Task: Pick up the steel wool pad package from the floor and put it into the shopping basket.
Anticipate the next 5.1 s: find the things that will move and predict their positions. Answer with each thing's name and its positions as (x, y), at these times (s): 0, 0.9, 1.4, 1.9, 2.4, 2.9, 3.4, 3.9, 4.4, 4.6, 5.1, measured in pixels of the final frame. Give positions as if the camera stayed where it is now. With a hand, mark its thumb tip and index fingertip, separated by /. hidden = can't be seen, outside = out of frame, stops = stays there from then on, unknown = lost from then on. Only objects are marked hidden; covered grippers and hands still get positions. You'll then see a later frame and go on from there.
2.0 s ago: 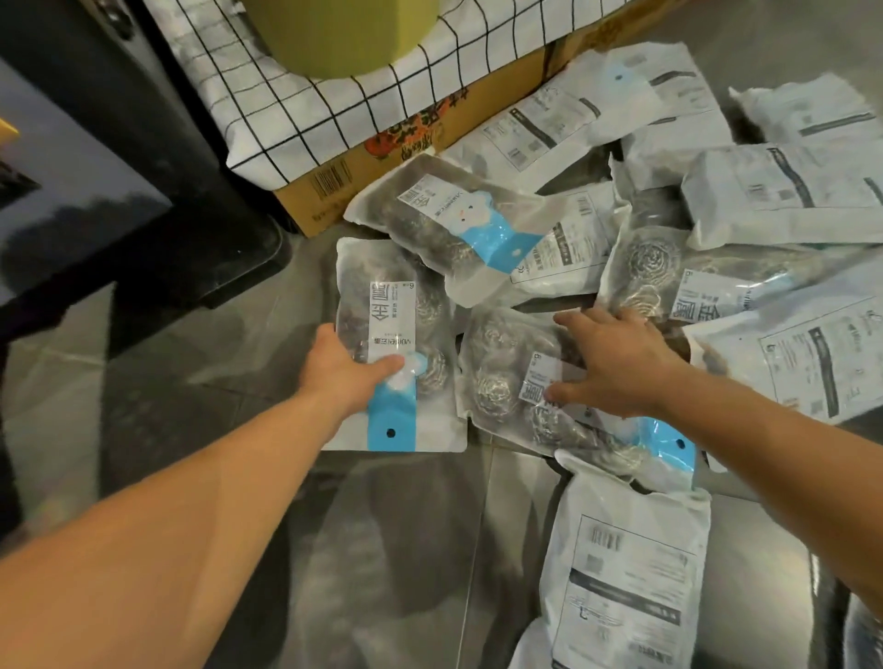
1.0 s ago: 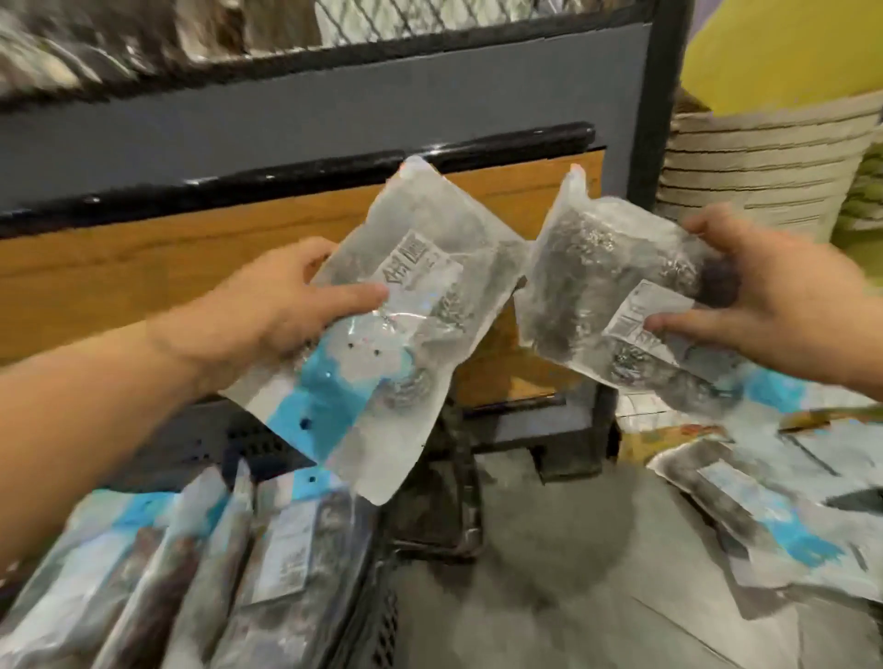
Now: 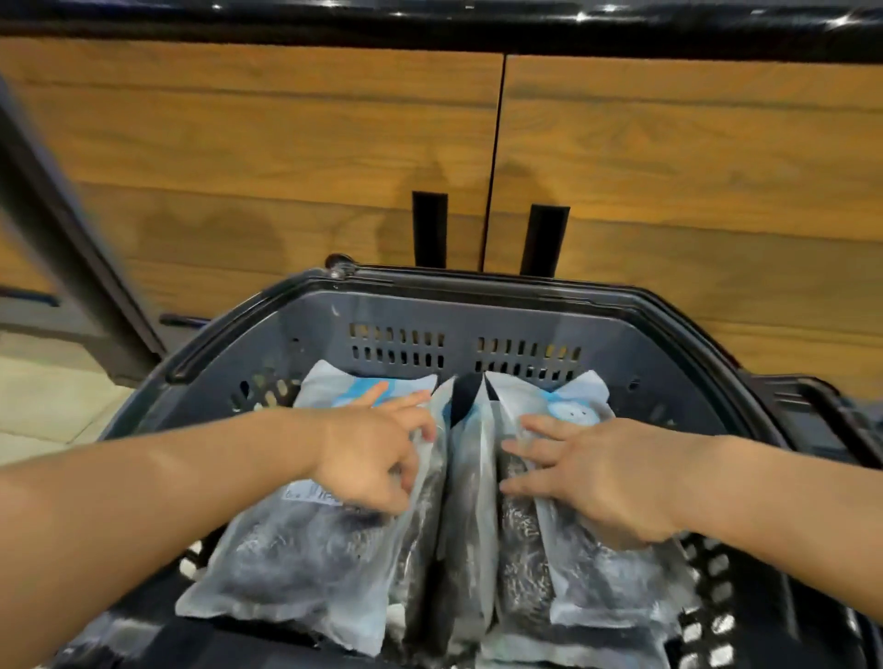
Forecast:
steel wool pad package: outside outside outside outside outside outside outside (638, 232) (296, 461) (295, 458) (306, 448)
steel wool pad package: outside outside outside outside outside outside outside outside (487, 470) (477, 464) (498, 482)
left hand: (399, 507)/(403, 500) outside outside outside outside outside outside (651, 188)/(598, 195) (325, 398)/(282, 381) (346, 375)/(326, 324) (667, 412)/(586, 339)
right hand: (596, 501)/(497, 481) outside outside outside outside outside outside outside (481, 474)/(515, 437) (460, 467)/(494, 416) (765, 480)/(691, 387)

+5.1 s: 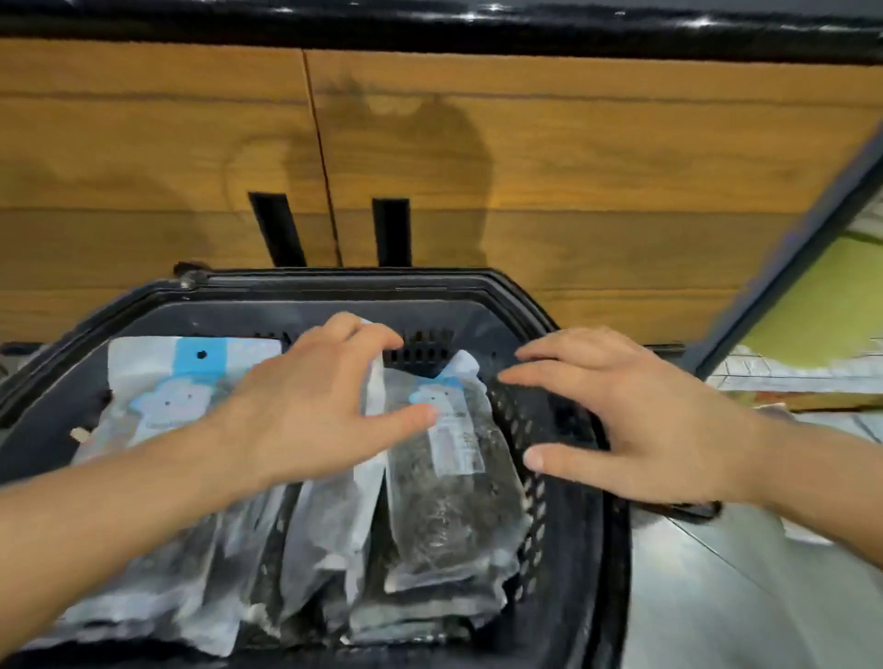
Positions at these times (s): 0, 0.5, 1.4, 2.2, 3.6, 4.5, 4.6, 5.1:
black shopping basket: (297, 483) (312, 473) (640, 467) (706, 482) stops
left hand: (440, 410)/(413, 338) (684, 611)/(610, 534) outside outside outside outside outside outside
right hand: (524, 453)/(495, 373) (653, 562)/(569, 456) outside outside outside outside outside outside

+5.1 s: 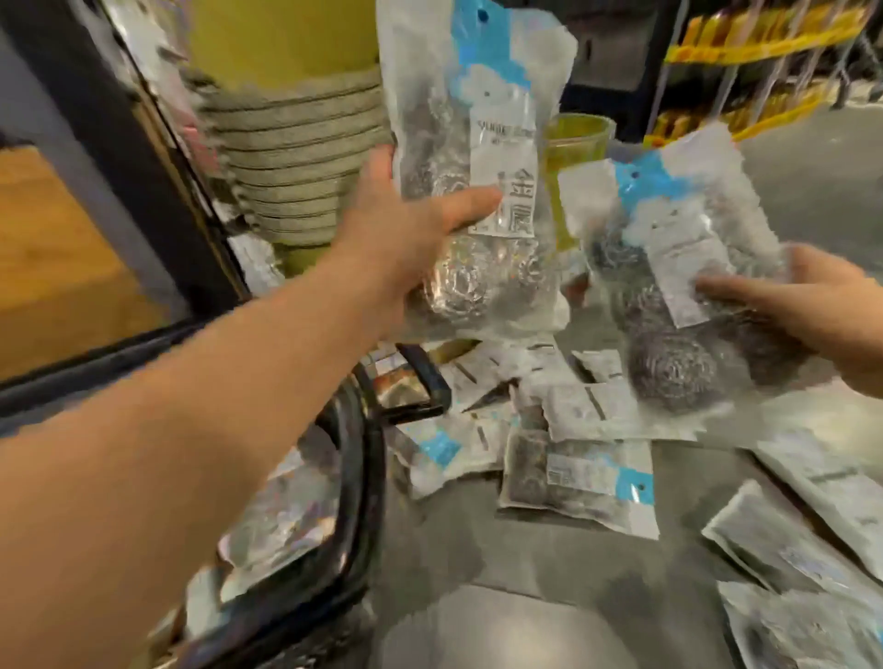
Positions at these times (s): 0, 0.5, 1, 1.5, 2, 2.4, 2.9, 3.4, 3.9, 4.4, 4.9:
steel wool pad package: (476, 172) outside outside stops
steel wool pad package: (683, 283) (90, 476) (155, 479) hidden hidden hidden hidden hidden hidden hidden (234, 525)
steel wool pad package: (786, 628) (786, 628) (786, 628) (786, 628) (786, 628) (846, 589) (747, 445) (675, 479) (694, 453) (553, 223) outside
steel wool pad package: outside outside outside outside outside outside outside outside outside (700, 301) (207, 435)
left hand: (503, 194)/(434, 156) outside outside (547, 275)/(491, 244) (781, 531)/(718, 498) (691, 572)/(648, 540) (731, 490)/(674, 469) (635, 514)/(605, 476) (659, 474)/(624, 442) (550, 243)/(489, 224) outside
right hand: (692, 273)/(719, 274) (171, 439)/(175, 444) (194, 449)/(241, 415) (578, 358)/(580, 326) outside/(787, 576) (778, 635)/(767, 563) (698, 485)/(683, 504) outside/(858, 611) outside (694, 277)/(707, 286) (207, 377)/(251, 400)

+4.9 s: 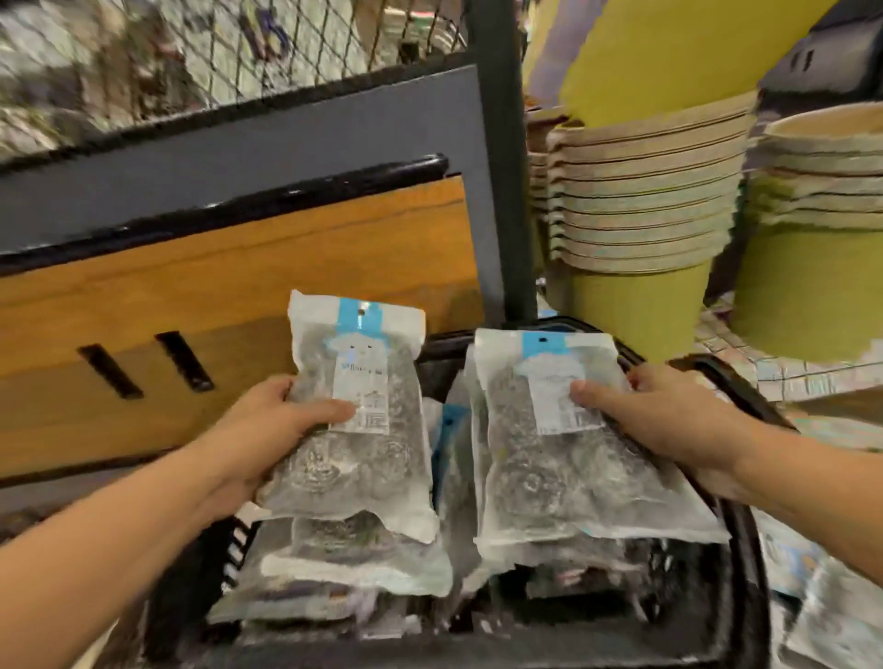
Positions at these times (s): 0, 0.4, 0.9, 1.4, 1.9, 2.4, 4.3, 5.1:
steel wool pad package: (359, 414) (389, 461) (395, 482) stops
steel wool pad package: (573, 441) (561, 457) (570, 475) stops
steel wool pad package: outside outside outside outside outside outside (230, 434) (258, 492)
steel wool pad package: outside outside outside outside outside outside (493, 370) (415, 458)
left hand: (368, 418)/(350, 401) (418, 429)/(374, 400) (425, 384)/(396, 354) outside outside outside (221, 432)/(218, 423) (275, 463)/(225, 480)
right hand: (568, 386)/(600, 419) (547, 419)/(568, 444) (553, 375)/(569, 361) outside outside outside (517, 338)/(452, 312) (418, 423)/(356, 421)

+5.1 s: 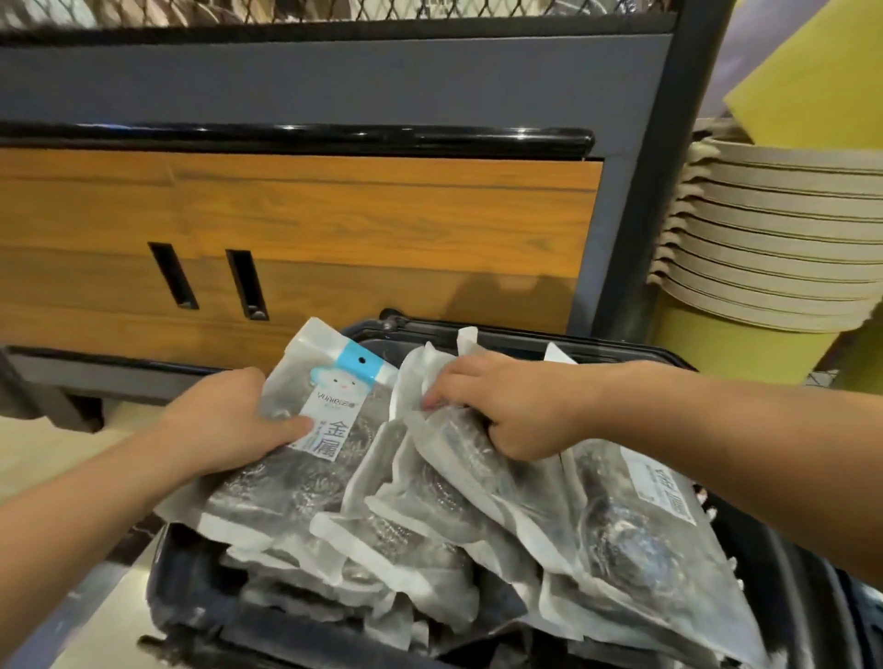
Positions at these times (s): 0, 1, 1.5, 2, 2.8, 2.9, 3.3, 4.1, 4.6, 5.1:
steel wool pad package: (297, 441) hidden hidden hidden hidden hidden hidden (289, 462) stops
steel wool pad package: outside outside outside outside outside outside outside (510, 427) (491, 429) (497, 433)
steel wool pad package: outside outside outside outside outside outside outside (678, 485) (669, 480) (679, 487)
left hand: (321, 417)/(267, 418) outside outside outside outside outside outside (573, 380)/(501, 396) (551, 407)/(517, 308) (574, 405)/(506, 346)
right hand: (488, 421)/(418, 398) outside outside outside outside outside outside (673, 437)/(708, 426) (663, 425)/(649, 381) (662, 429)/(646, 396)

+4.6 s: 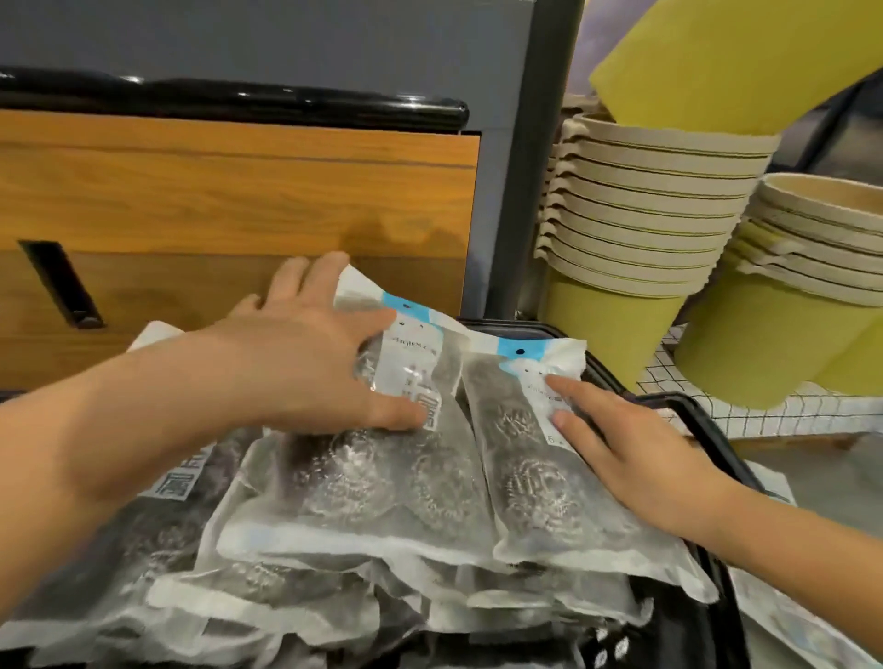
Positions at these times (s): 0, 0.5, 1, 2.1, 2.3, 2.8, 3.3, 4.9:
steel wool pad package: (559, 462) (579, 454) stops
steel wool pad package: outside outside outside (855, 631) (840, 613) (741, 576) (774, 547) (121, 499)
steel wool pad package: outside outside outside outside outside outside outside (459, 416)
left hand: (439, 413)/(403, 300) (461, 411)/(396, 343) outside/(825, 364) (862, 553)/(820, 557) (875, 591)/(846, 580) (774, 577)/(747, 551) (799, 549)/(776, 525) (154, 420)/(120, 413)
right hand: (552, 409)/(538, 364) (551, 412)/(536, 378) (801, 471)/(779, 443) outside outside outside/(841, 591) outside (385, 326)/(433, 334)

